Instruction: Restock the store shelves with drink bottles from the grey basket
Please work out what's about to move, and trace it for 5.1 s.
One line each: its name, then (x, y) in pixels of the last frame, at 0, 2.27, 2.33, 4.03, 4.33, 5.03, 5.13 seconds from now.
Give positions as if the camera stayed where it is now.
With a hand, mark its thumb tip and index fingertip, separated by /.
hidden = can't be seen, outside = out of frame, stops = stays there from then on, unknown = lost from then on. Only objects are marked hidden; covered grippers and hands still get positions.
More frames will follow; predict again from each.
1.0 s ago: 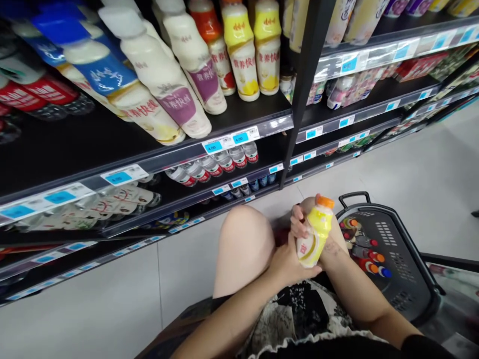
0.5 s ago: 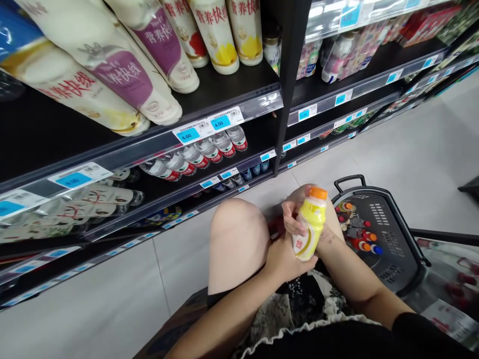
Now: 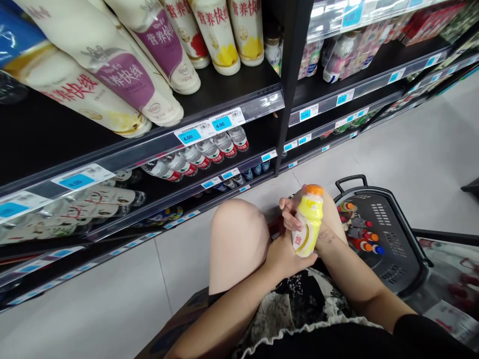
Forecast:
yellow milk drink bottle with orange cap: (308, 221) (296, 219) (296, 219) (281, 224) (252, 126) (243, 37) (242, 34)
left hand: (314, 255)/(302, 231) (298, 238)/(311, 242) (293, 237)/(313, 243) (289, 242)/(284, 215) (277, 145)/(253, 119) (256, 66)/(225, 30) (256, 65)/(227, 25)
right hand: (306, 188)/(282, 208) (300, 187)/(283, 199) (304, 186)/(284, 198) (321, 190)/(323, 186) unknown

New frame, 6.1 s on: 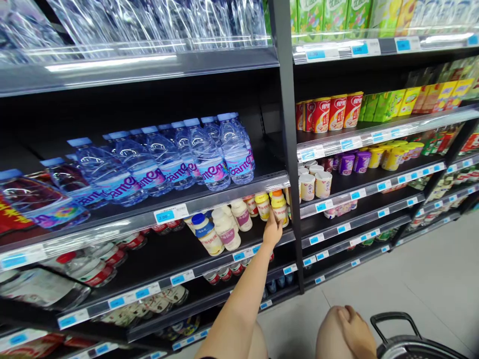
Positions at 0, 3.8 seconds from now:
left hand: (281, 220)/(273, 207) outside
right hand: (342, 309)/(344, 307) outside

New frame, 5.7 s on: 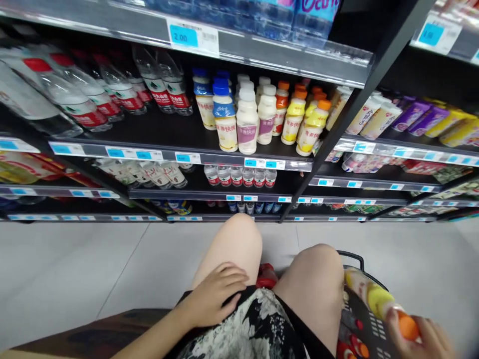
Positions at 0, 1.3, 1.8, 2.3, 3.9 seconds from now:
yellow milk drink bottle with orange cap: (378, 299) (290, 258) (292, 251) (291, 249) (285, 219)
left hand: (236, 296)/(251, 293) (286, 292)/(295, 286) (287, 283)/(295, 279) (284, 280)/(294, 277) (295, 233)/(287, 219)

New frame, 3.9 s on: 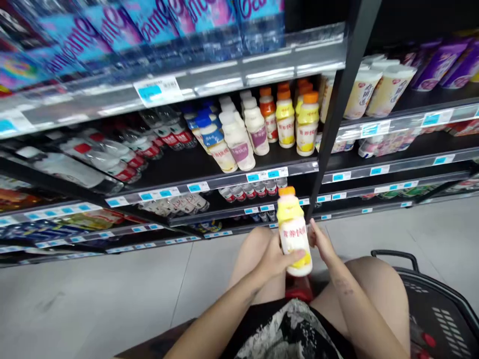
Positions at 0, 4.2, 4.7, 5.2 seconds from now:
yellow milk drink bottle with orange cap: (294, 233) (287, 136) stops

